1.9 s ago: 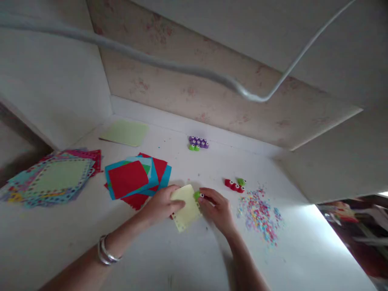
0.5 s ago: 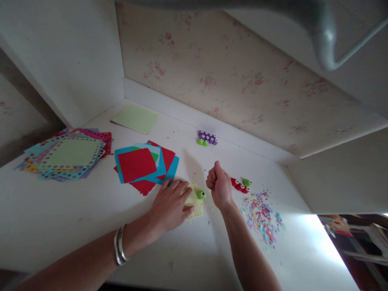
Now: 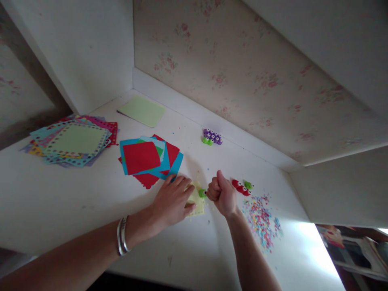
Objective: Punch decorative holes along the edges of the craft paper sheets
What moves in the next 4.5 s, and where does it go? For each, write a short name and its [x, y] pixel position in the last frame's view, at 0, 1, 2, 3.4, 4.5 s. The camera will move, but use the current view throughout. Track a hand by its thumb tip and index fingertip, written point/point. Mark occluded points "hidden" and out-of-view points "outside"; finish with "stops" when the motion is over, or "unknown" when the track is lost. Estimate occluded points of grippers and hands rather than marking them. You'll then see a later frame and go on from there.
green craft punch: [202, 193] [202, 193] [212, 198] hidden [244, 182]
green craft punch: [210, 142] [210, 142] [210, 142] [211, 144] [210, 189]
left hand: [196, 204]/[196, 191] [196, 204]/[195, 192] [191, 198]/[194, 192] [187, 191]/[194, 179] [196, 193]/[194, 182]
right hand: [219, 171]/[221, 191] [207, 176]/[213, 196] [218, 203]/[213, 199] [215, 147]/[210, 143] [213, 195]/[211, 187]

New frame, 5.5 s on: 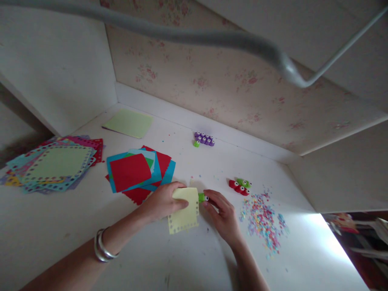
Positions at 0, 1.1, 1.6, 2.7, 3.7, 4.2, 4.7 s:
pale yellow paper sheet: [184, 210] [188, 217] [188, 213] [189, 216] [191, 220] [190, 218] [195, 225]
green craft punch: [202, 197] [193, 203] [191, 202] [194, 205] [197, 204] [194, 201] [204, 200]
left hand: [188, 202]/[186, 190] [189, 209]/[192, 197] [188, 216]/[193, 198] [195, 214]/[198, 200] [193, 204]/[199, 200] [191, 211]/[196, 200] [197, 211]/[204, 197]
right hand: [205, 203]/[202, 194] [207, 211]/[199, 207] [207, 207]/[200, 200] [201, 207]/[196, 205] [205, 217]/[198, 212] [201, 212]/[195, 206] [199, 210]/[196, 210]

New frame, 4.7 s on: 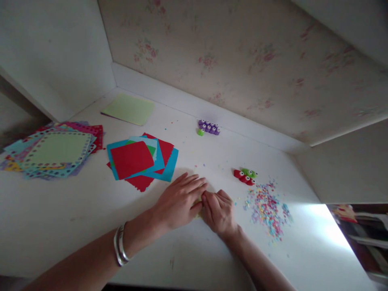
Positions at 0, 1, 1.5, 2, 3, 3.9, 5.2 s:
pale yellow paper sheet: [199, 213] [190, 204] [190, 204] [191, 203] [187, 204] [186, 205] [189, 208]
green craft punch: [209, 189] [229, 186] [248, 168] [242, 168] stops
green craft punch: [201, 132] [201, 132] [201, 132] [201, 132] [205, 168] [201, 187] [195, 188]
left hand: [201, 199]/[209, 185] [192, 197]/[196, 186] [192, 194]/[197, 185] [191, 196]/[196, 185] [184, 189]/[191, 183] [191, 185]/[191, 185] [192, 203]/[194, 186]
right hand: [204, 198]/[200, 198] [234, 192]/[232, 185] [253, 168]/[246, 164] [248, 166]/[239, 163] [210, 170]/[205, 166] [207, 194]/[202, 189] [205, 195]/[198, 189]

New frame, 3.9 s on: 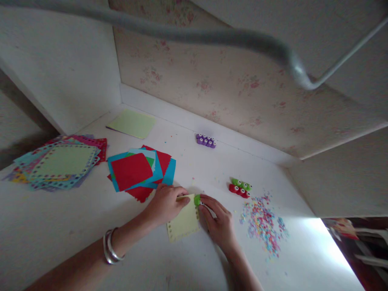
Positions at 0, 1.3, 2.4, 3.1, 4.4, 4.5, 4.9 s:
green craft punch: [198, 200] [192, 201] [194, 203] [251, 177] [230, 179] stops
purple craft punch: [213, 145] [213, 145] [213, 145] [213, 145] [215, 144] [214, 146] [206, 178]
left hand: [189, 198]/[188, 198] [189, 216]/[191, 199] [191, 216]/[193, 198] [190, 203]/[190, 197] [183, 201]/[183, 193] stops
right hand: [203, 207]/[199, 202] [201, 208]/[195, 201] [199, 204]/[195, 201] [253, 179]/[252, 175] [216, 148]/[212, 140] [216, 148]/[211, 142] [209, 179]/[204, 174]

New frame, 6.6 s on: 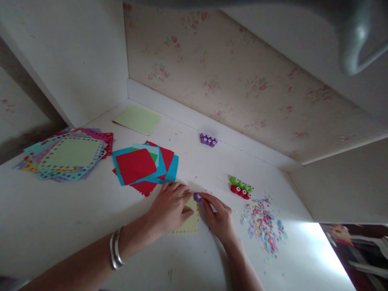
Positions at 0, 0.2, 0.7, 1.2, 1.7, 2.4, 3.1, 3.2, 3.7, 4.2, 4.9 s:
pale yellow paper sheet: [189, 218] [188, 218] [189, 219] [187, 216] [189, 215] [189, 214] [191, 213] [190, 213] [188, 213] [188, 214] [194, 200]
purple craft punch: [197, 197] [196, 197] [197, 198] [208, 198] [238, 183] [249, 181] stops
purple craft punch: [213, 143] [213, 143] [213, 143] [213, 143] [213, 143] [213, 143] [215, 143] [214, 143] [211, 168] [204, 204] [207, 213]
left hand: [192, 210]/[195, 198] [192, 210]/[194, 198] [193, 210]/[195, 198] [191, 209]/[192, 197] [190, 206]/[193, 196] [188, 205]/[193, 194] [190, 198]/[196, 196] [189, 196]/[195, 192] [189, 200]/[193, 193] [191, 200]/[196, 193] [196, 212]/[200, 207]
right hand: [205, 201]/[199, 195] [204, 203]/[198, 196] [202, 200]/[196, 199] [208, 200]/[206, 194] [243, 187]/[242, 180] [253, 183]/[248, 177] [215, 148]/[213, 142] [211, 146]/[211, 140] [214, 171]/[210, 165] [209, 213]/[205, 204] [209, 219]/[208, 209]

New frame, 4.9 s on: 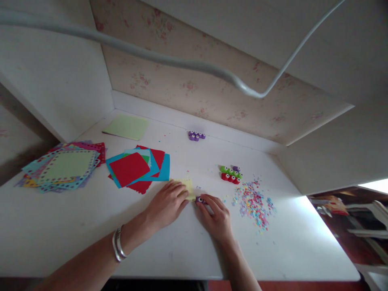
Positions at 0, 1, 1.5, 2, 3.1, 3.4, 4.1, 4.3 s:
left hand: [188, 200]/[192, 196] [188, 203]/[192, 196] [189, 208]/[192, 199] [189, 206]/[190, 200] [189, 209]/[190, 200] [188, 203]/[188, 205] [189, 205]/[193, 206] [189, 204]/[193, 206]

